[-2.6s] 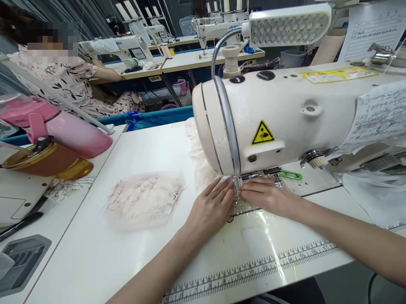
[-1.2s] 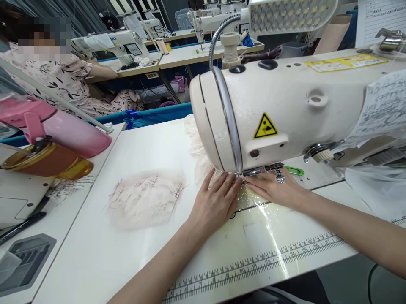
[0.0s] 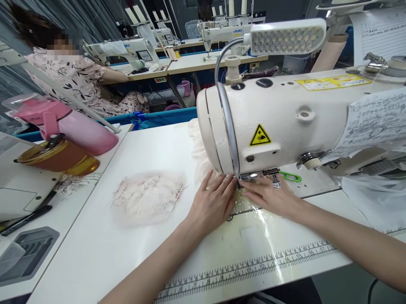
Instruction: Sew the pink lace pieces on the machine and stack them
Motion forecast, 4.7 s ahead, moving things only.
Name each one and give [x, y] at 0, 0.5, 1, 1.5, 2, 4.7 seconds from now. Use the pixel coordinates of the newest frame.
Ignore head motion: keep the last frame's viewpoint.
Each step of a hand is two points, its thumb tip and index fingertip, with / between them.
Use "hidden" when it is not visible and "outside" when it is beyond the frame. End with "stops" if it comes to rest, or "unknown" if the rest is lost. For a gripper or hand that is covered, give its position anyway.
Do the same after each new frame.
pink lace piece: [148, 197] [148, 197] [142, 199] [150, 199] [45, 191] [243, 216]
left hand: [235, 195]/[238, 180] [236, 196]/[237, 179] [169, 204]/[171, 207] [148, 201]/[152, 203] outside [244, 202]/[246, 184]
right hand: [246, 193]/[241, 182] [255, 186]/[245, 181] [256, 184]/[253, 177] stops

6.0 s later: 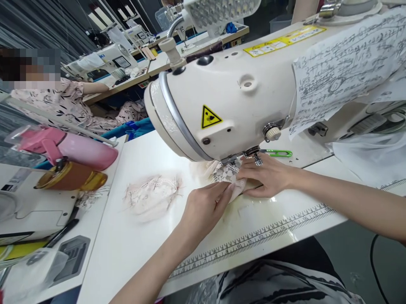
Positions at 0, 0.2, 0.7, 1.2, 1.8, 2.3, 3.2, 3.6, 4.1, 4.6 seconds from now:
left hand: [230, 188]/[228, 200] [240, 196]/[234, 197] [233, 193]/[237, 195] [233, 197]/[238, 190] [233, 193]/[239, 187] [226, 195]/[231, 191] [229, 187]/[231, 177] [232, 188]/[236, 174] [232, 186]/[236, 172] [223, 188]/[233, 178]
right hand: [246, 185]/[241, 182] [249, 181]/[244, 183] [244, 187]/[239, 186] [242, 184]/[240, 186] [244, 176]/[241, 179] [240, 183]/[236, 190] [242, 172]/[239, 181] [241, 171]/[242, 177] [245, 163]/[241, 173] [246, 167]/[237, 172]

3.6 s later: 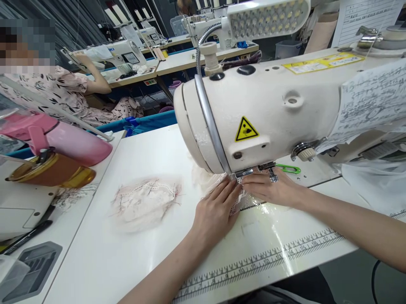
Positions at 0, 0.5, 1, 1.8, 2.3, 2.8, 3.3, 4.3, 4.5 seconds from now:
pink lace piece: [232, 189] [232, 189] [233, 188] [225, 181] [224, 182] [224, 182] [221, 181] [215, 176] [214, 175]
left hand: [238, 202]/[243, 186] [238, 198]/[243, 184] [229, 201]/[239, 190] [232, 200]/[238, 184] [239, 199]/[240, 183] [237, 198]/[239, 182] [234, 200]/[242, 186] [230, 196]/[236, 184] [231, 194]/[235, 182]
right hand: [250, 184]/[249, 190] [254, 176]/[249, 185] [255, 180]/[244, 184] [245, 191]/[239, 194] [247, 189]/[243, 193] [251, 184]/[245, 185] [251, 183]/[243, 185] [248, 189]/[239, 190] [249, 187]/[238, 189]

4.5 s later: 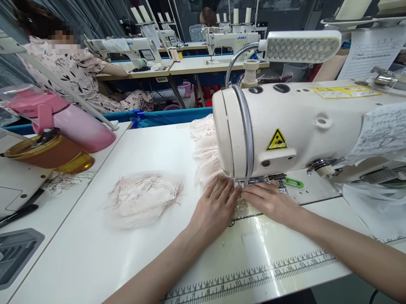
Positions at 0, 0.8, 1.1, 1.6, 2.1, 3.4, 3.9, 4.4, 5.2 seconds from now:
pink lace piece: [219, 178] [219, 177] [219, 178] [218, 179] [217, 175] hidden [216, 163] [216, 163] hidden
pink lace piece: [145, 198] [145, 198] [145, 198] [145, 198] [145, 198] [145, 198] [144, 197] [181, 205] [243, 219]
left hand: [235, 200]/[240, 188] [240, 200]/[241, 187] [240, 200]/[242, 186] [243, 207]/[244, 190] [238, 201]/[241, 188] unknown
right hand: [253, 195]/[242, 195] [252, 188]/[243, 189] [253, 184]/[244, 188] [250, 197]/[246, 190] [247, 200]/[242, 186] [258, 187]/[255, 184] [259, 192]/[253, 185] [258, 189]/[253, 181] [261, 195]/[254, 199]

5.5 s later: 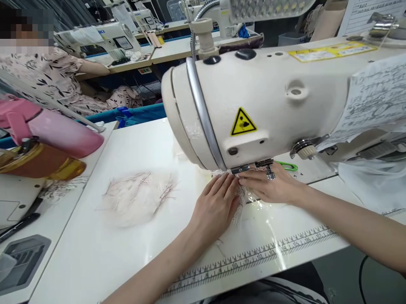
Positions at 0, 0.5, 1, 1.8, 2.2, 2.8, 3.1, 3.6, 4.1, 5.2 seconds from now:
pink lace piece: [235, 204] [233, 202] [232, 198] [227, 199] [226, 188] [225, 184] [227, 186] [228, 185] [227, 185] [224, 184]
left hand: [239, 196]/[240, 178] [236, 193]/[238, 177] [236, 193]/[239, 177] [226, 243]/[231, 227] [232, 205]/[232, 195] [223, 196]/[235, 190] [229, 198]/[238, 181] [230, 198]/[237, 179] [231, 197]/[238, 178] [217, 200]/[233, 182]
right hand: [251, 181]/[240, 180] [250, 182]/[240, 178] [250, 181]/[240, 179] [255, 183]/[242, 188] [245, 190]/[241, 191] [247, 183]/[240, 187] [248, 182]/[243, 186] [249, 181]/[243, 189] [247, 179]/[245, 184] [241, 187]/[234, 189]

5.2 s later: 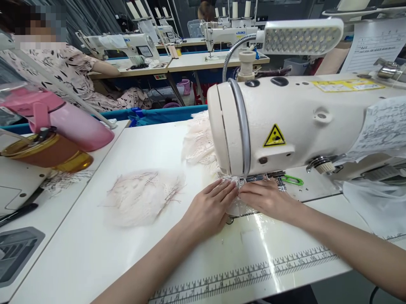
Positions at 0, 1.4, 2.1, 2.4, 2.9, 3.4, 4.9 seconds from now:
left hand: [224, 207]/[240, 190] [239, 205]/[243, 187] [228, 199]/[238, 197] [225, 203]/[236, 198] [235, 209]/[236, 214] [235, 210]/[234, 218] [233, 209]/[245, 190]
right hand: [248, 196]/[240, 198] [258, 189]/[244, 190] [253, 192]/[241, 191] [250, 195]/[240, 198] [246, 216]/[243, 208] unknown

